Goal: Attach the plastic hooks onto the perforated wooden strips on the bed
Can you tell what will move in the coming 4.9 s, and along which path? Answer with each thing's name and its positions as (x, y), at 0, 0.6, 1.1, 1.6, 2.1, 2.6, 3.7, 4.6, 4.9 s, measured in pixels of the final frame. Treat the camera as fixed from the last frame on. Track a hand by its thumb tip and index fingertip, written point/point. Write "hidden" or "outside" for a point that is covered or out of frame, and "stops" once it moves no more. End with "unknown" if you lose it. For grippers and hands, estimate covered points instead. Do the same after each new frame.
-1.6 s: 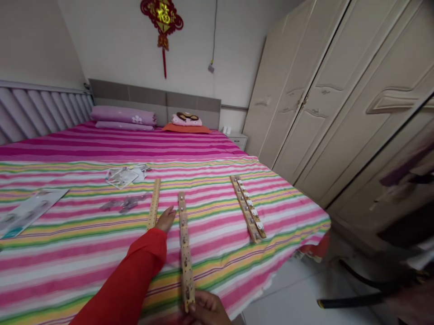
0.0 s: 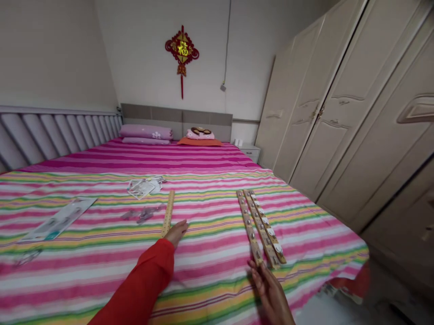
perforated wooden strip: (167, 222) (165, 235) (179, 237) (185, 238) stops
clear plastic hook: hidden hidden hidden hidden hidden (162, 217) (184, 265) (185, 291) (187, 280)
left hand: (190, 223)/(190, 219) (171, 247)/(163, 232) (180, 249)/(176, 234) (166, 225)/(168, 224) (161, 207)/(157, 211) (164, 221)/(163, 221) (179, 274)/(180, 274) (187, 289)/(184, 302) (185, 281)/(187, 281)
right hand: (260, 265)/(257, 261) (233, 280)/(228, 279) (201, 282)/(199, 286) (192, 246)/(190, 250) (191, 248)/(192, 258) (191, 247)/(193, 258) (193, 269)/(195, 265) (186, 293)/(182, 296) (191, 285)/(192, 286)

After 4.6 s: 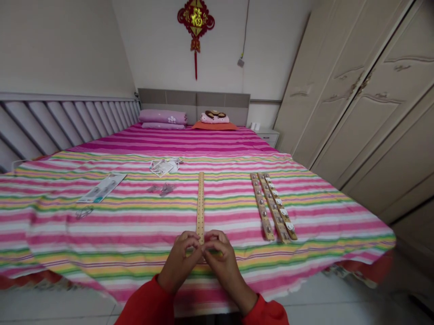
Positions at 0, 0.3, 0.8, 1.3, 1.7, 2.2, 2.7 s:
clear plastic hook: (202, 246) (203, 239) (205, 243) (199, 246) (201, 240) stops
left hand: (203, 245)/(201, 254) (202, 239)/(203, 240) (208, 250)/(203, 245) (197, 242)/(196, 243) (201, 232)/(198, 231) stops
right hand: (202, 248)/(200, 249) (207, 243)/(207, 244) (208, 242)/(208, 243) (207, 246)/(206, 248) (204, 233)/(206, 235) stops

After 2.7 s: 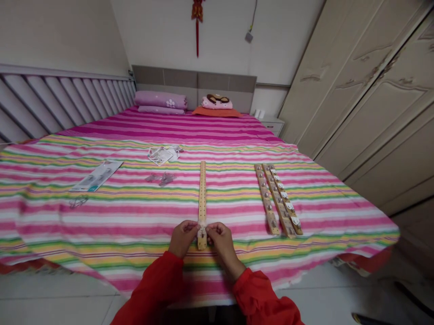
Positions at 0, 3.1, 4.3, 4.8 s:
clear plastic hook: hidden (149, 187) (204, 211) (204, 213)
left hand: (202, 225)/(198, 226) (147, 182)/(147, 182) (204, 203)/(204, 202) (204, 204)/(203, 204)
right hand: (206, 227)/(208, 229) (212, 230)/(208, 240) (208, 209)/(210, 214) (207, 210)/(210, 215)

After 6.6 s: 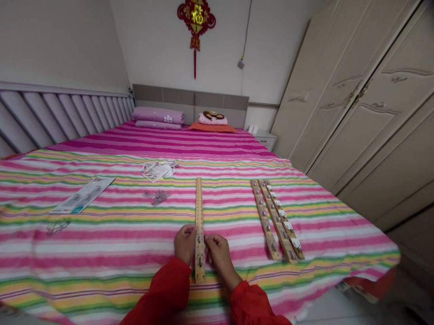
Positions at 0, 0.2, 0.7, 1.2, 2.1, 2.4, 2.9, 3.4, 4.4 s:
left hand: (198, 226)/(197, 228) (198, 226)/(197, 229) (198, 226)/(197, 229) (197, 227)/(197, 229) (204, 225)/(199, 234) (202, 224)/(197, 233) (201, 223)/(195, 235) (204, 226)/(196, 237) (152, 204)/(152, 207)
right hand: (205, 233)/(208, 244) (206, 232)/(206, 242) (203, 233)/(206, 248) (200, 237)/(206, 250) (206, 238)/(213, 244) (205, 241)/(211, 245) (203, 244)/(212, 246) (203, 246)/(211, 252) (205, 237)/(209, 254)

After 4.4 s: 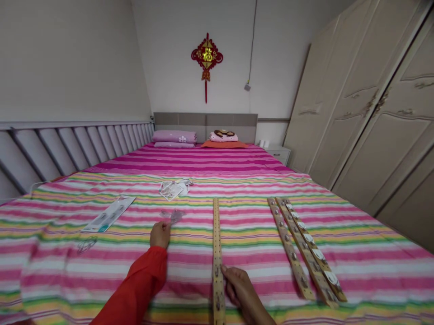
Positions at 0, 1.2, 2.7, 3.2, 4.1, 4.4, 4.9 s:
clear plastic hook: (167, 224) (183, 238) (219, 252) stops
left hand: (169, 223)/(169, 226) (188, 236)/(186, 241) (215, 247)/(215, 248) (217, 245)/(215, 242) (215, 248)/(216, 238) (215, 250)/(219, 240) (213, 251)/(213, 238)

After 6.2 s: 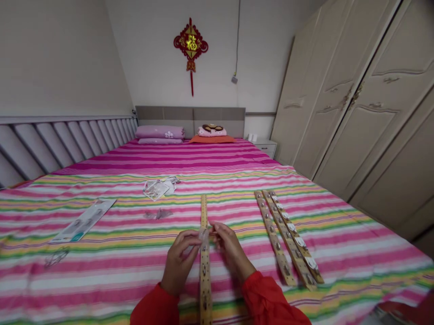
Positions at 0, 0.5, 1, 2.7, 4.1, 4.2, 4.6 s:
clear plastic hook: (205, 236) (204, 245) (204, 227) stops
left hand: (198, 244)/(202, 244) (201, 244)/(200, 244) (204, 224)/(201, 223) (204, 228)/(204, 223) (148, 224)/(153, 213) (148, 224)/(154, 214) (142, 214)/(144, 213)
right hand: (215, 225)/(211, 225) (209, 243)/(208, 238) (207, 225)/(209, 223) unknown

